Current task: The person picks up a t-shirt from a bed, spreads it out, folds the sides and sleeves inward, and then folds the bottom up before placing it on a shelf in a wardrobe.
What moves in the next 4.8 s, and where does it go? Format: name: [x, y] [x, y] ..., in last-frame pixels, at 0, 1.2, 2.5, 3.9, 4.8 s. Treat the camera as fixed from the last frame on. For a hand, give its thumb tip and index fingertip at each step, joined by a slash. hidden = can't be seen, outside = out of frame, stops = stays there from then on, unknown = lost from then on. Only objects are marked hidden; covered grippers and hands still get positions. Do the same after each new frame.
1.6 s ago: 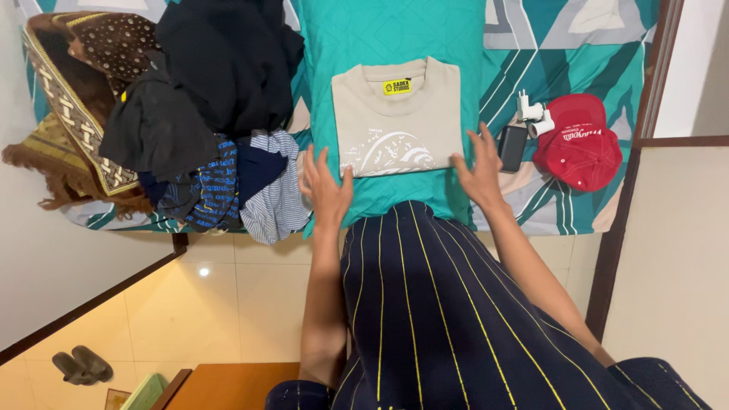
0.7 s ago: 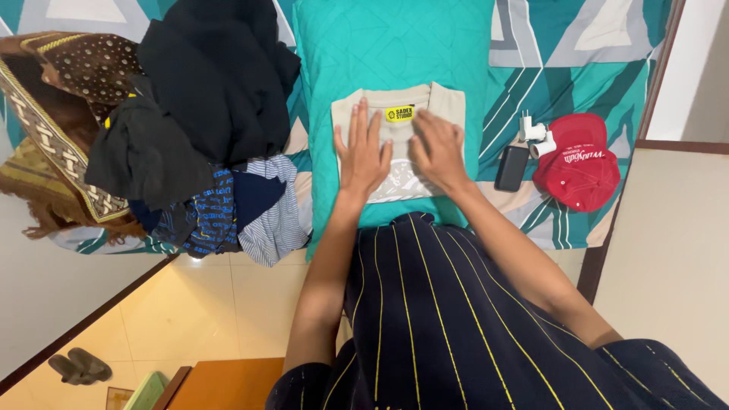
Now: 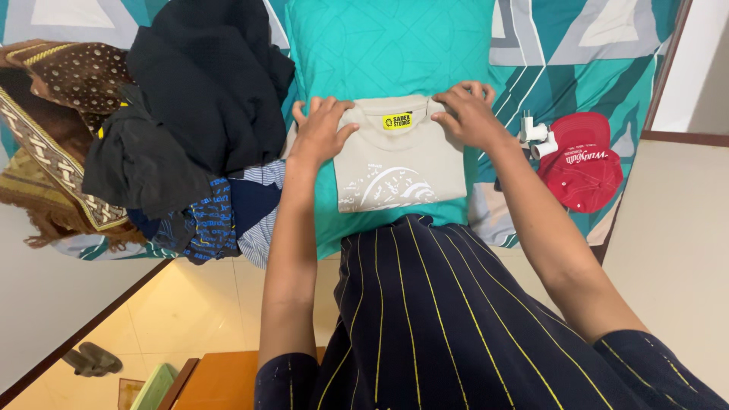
folded beige t-shirt with white print: [400, 156] [409, 195] [383, 335] outside [672, 359]
left hand: [357, 127]/[352, 107] [354, 233]/[345, 218] [332, 399]/[329, 391] outside [698, 381]/[716, 378]
right hand: [433, 120]/[436, 101] [477, 204]/[478, 188] [429, 377]/[429, 367] outside outside

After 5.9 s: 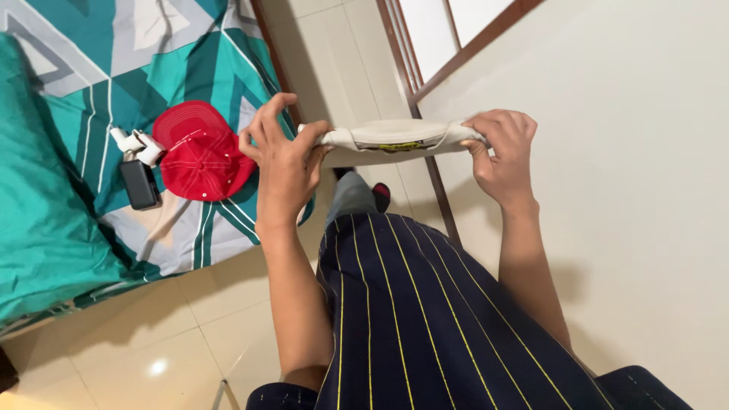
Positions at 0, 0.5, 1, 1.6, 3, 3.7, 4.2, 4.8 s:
folded beige t-shirt with white print: [396, 143] [378, 56] outside outside outside hidden hidden hidden
left hand: [332, 148]/[328, 133] [314, 55]/[309, 33] outside outside unknown
right hand: [459, 137]/[465, 127] [448, 53]/[449, 40] outside outside unknown

